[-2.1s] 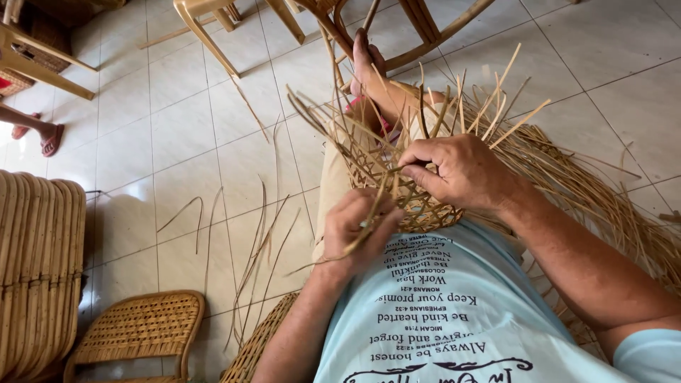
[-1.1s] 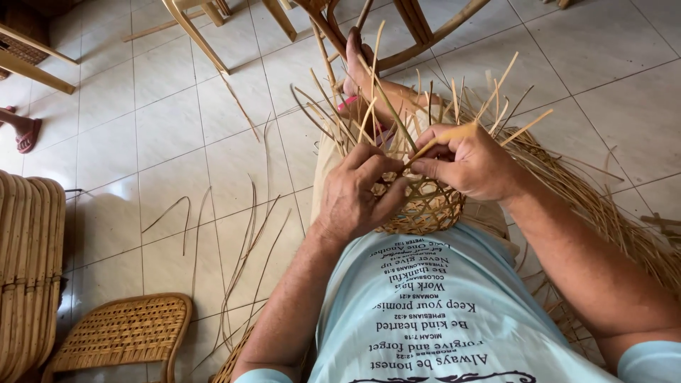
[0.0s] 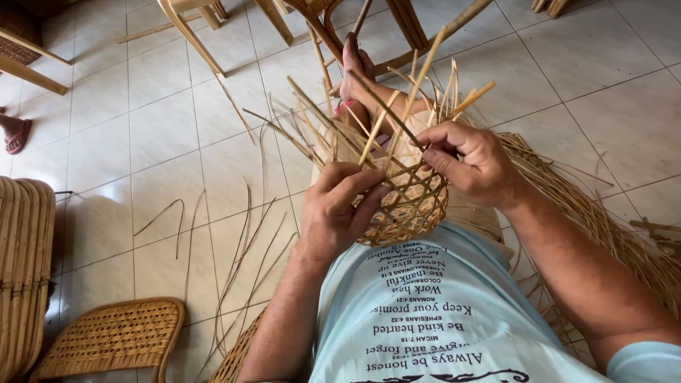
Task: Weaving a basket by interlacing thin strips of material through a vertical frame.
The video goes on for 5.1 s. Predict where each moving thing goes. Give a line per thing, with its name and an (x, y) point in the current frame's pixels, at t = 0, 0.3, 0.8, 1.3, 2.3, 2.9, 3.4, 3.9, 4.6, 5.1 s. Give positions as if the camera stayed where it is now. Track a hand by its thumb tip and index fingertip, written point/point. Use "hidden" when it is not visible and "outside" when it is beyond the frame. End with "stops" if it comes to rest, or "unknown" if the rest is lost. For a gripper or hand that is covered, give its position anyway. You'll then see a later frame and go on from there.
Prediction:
left hand: (385, 189)/(384, 170) (376, 177)/(377, 164) (341, 159)/(355, 161) (389, 192)/(371, 188) (415, 136)/(395, 112) (309, 223)/(338, 230) (378, 195)/(385, 166) (388, 178)/(395, 174) (381, 179)/(397, 166) (406, 172)/(397, 172)
right hand: (430, 156)/(419, 144) (444, 148)/(454, 114) (406, 169)/(394, 165) (402, 167)/(394, 169) (402, 173)/(404, 175) (397, 175)/(390, 178) (400, 174)/(397, 177) (403, 158)/(399, 165) (413, 166)/(394, 147) (415, 169)/(411, 166)

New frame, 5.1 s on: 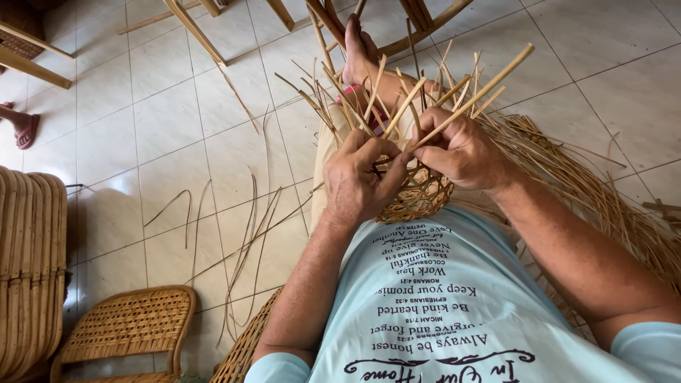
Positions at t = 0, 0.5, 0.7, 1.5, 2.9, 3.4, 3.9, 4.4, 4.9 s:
left hand: (407, 154)/(398, 154) (393, 163)/(393, 151) (399, 175)/(397, 151) (376, 162)/(378, 150) (377, 144)/(391, 117) (418, 129)/(416, 91) (357, 191)/(351, 189) (387, 203)/(351, 155) (361, 156)/(302, 109)
right hand: (417, 151)/(412, 149) (414, 150)/(409, 142) (410, 145)/(398, 144) (440, 137)/(430, 119) (396, 157)/(389, 148) (400, 166)/(400, 167) (399, 164)/(393, 166) (394, 160)/(390, 159) (401, 146)/(390, 148)

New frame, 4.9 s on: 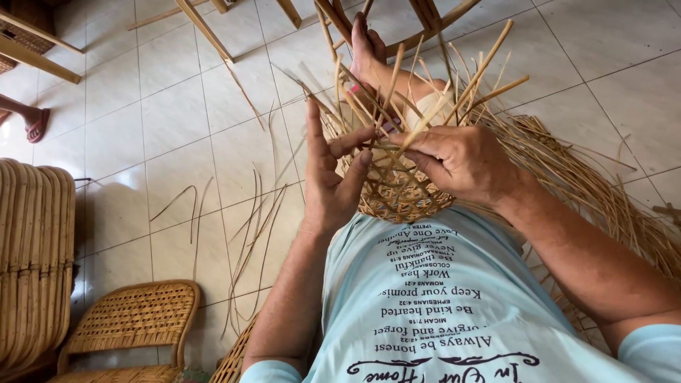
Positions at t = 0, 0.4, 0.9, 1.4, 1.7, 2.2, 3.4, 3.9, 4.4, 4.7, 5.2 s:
partly woven bamboo basket: (403, 173) (404, 172) (406, 176) (403, 173) (397, 175) (406, 176) (410, 171) (416, 173) stops
left hand: (368, 155)/(309, 106) (394, 163)/(394, 152) (406, 162)/(398, 160) (398, 154)/(389, 151) (382, 170)/(384, 148) (385, 176)/(395, 152) (391, 194)/(381, 187) (389, 193)/(393, 170) (422, 129)/(424, 101) (418, 141)/(427, 93) (357, 169)/(363, 169)
right hand: (408, 145)/(396, 147) (422, 144)/(406, 131) (409, 158)/(410, 157) (418, 154)/(407, 147) (416, 161)/(404, 142) (428, 149)/(411, 132) (421, 158)/(405, 156) (423, 160)/(417, 157) (420, 161)/(417, 161) (420, 163)/(417, 165) (421, 159)/(421, 159)

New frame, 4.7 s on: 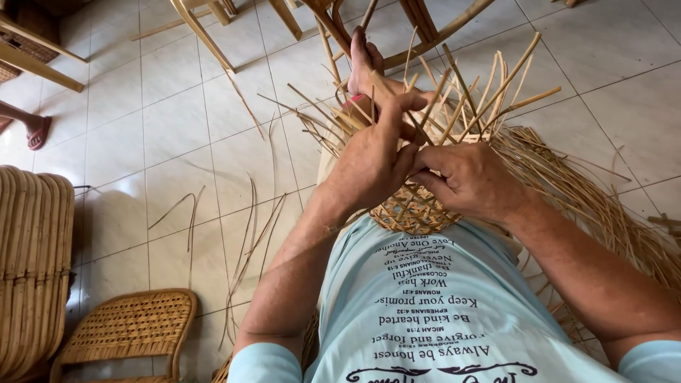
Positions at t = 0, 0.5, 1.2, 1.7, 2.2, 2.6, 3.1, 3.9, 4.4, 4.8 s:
partly woven bamboo basket: (415, 183) (413, 179) (415, 181) (415, 178) (421, 182) (422, 183) (416, 182) (413, 176) (414, 181) (441, 175)
left hand: (414, 151)/(421, 106) (354, 178)/(360, 178) (398, 174)/(404, 161) (391, 168)/(393, 164) (415, 173)/(401, 175) (417, 174)/(407, 176) (412, 171)/(406, 168) (396, 186)/(390, 147) (409, 195)/(404, 156) (440, 198)/(440, 163)
right hand: (416, 173)/(413, 174) (416, 168)/(417, 169) (423, 167)/(419, 167) (424, 163)/(418, 152) (426, 166)/(413, 167) (430, 171)/(433, 178) (431, 176)/(415, 174) (465, 136)/(456, 118) (441, 187)/(411, 146) (544, 129)/(543, 98)

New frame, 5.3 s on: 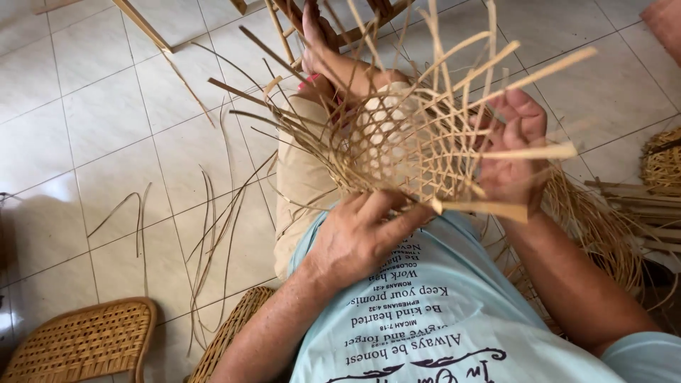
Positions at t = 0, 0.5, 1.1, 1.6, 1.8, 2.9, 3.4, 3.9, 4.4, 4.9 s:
partly woven bamboo basket: (410, 147) (417, 156) (417, 146) (398, 171) (390, 172) (384, 171) (387, 174) stops
left hand: (401, 213)/(427, 200) (412, 254)/(431, 249) (387, 208)/(413, 200) (368, 154)/(376, 142) (357, 152)/(361, 130) (361, 152)/(360, 142) (388, 120)/(396, 83) (310, 141)/(330, 134) (371, 206)/(350, 154) (379, 169)/(375, 139)
right hand: (512, 124)/(511, 97) (508, 116)/(496, 112) (477, 137)/(472, 139) (402, 171)/(396, 132) (400, 154)/(396, 131) (400, 154)/(385, 131) (384, 151)/(386, 148) (390, 147)/(390, 146) (392, 148)/(389, 145) (387, 164)/(390, 148)

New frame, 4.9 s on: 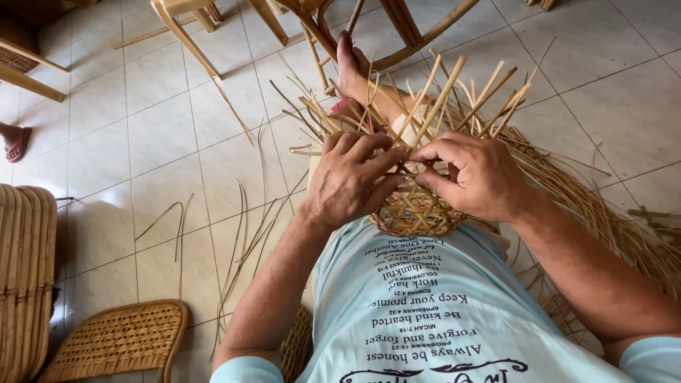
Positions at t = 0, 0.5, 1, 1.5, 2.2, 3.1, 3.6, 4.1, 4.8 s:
left hand: (406, 180)/(403, 154) (410, 176)/(416, 160) (418, 176)/(415, 165) (413, 164)/(404, 172) (394, 166)/(396, 157) (392, 158)/(391, 157) (361, 174)/(373, 146) (431, 144)/(441, 105) (403, 192)/(401, 158)
right hand: (414, 177)/(417, 162) (444, 165)/(431, 162) (422, 167)/(408, 154) (436, 181)/(431, 176) (441, 149)/(425, 121) (422, 158)/(408, 152) (414, 162)/(404, 155) (423, 165)/(423, 163) (416, 160)/(415, 158)

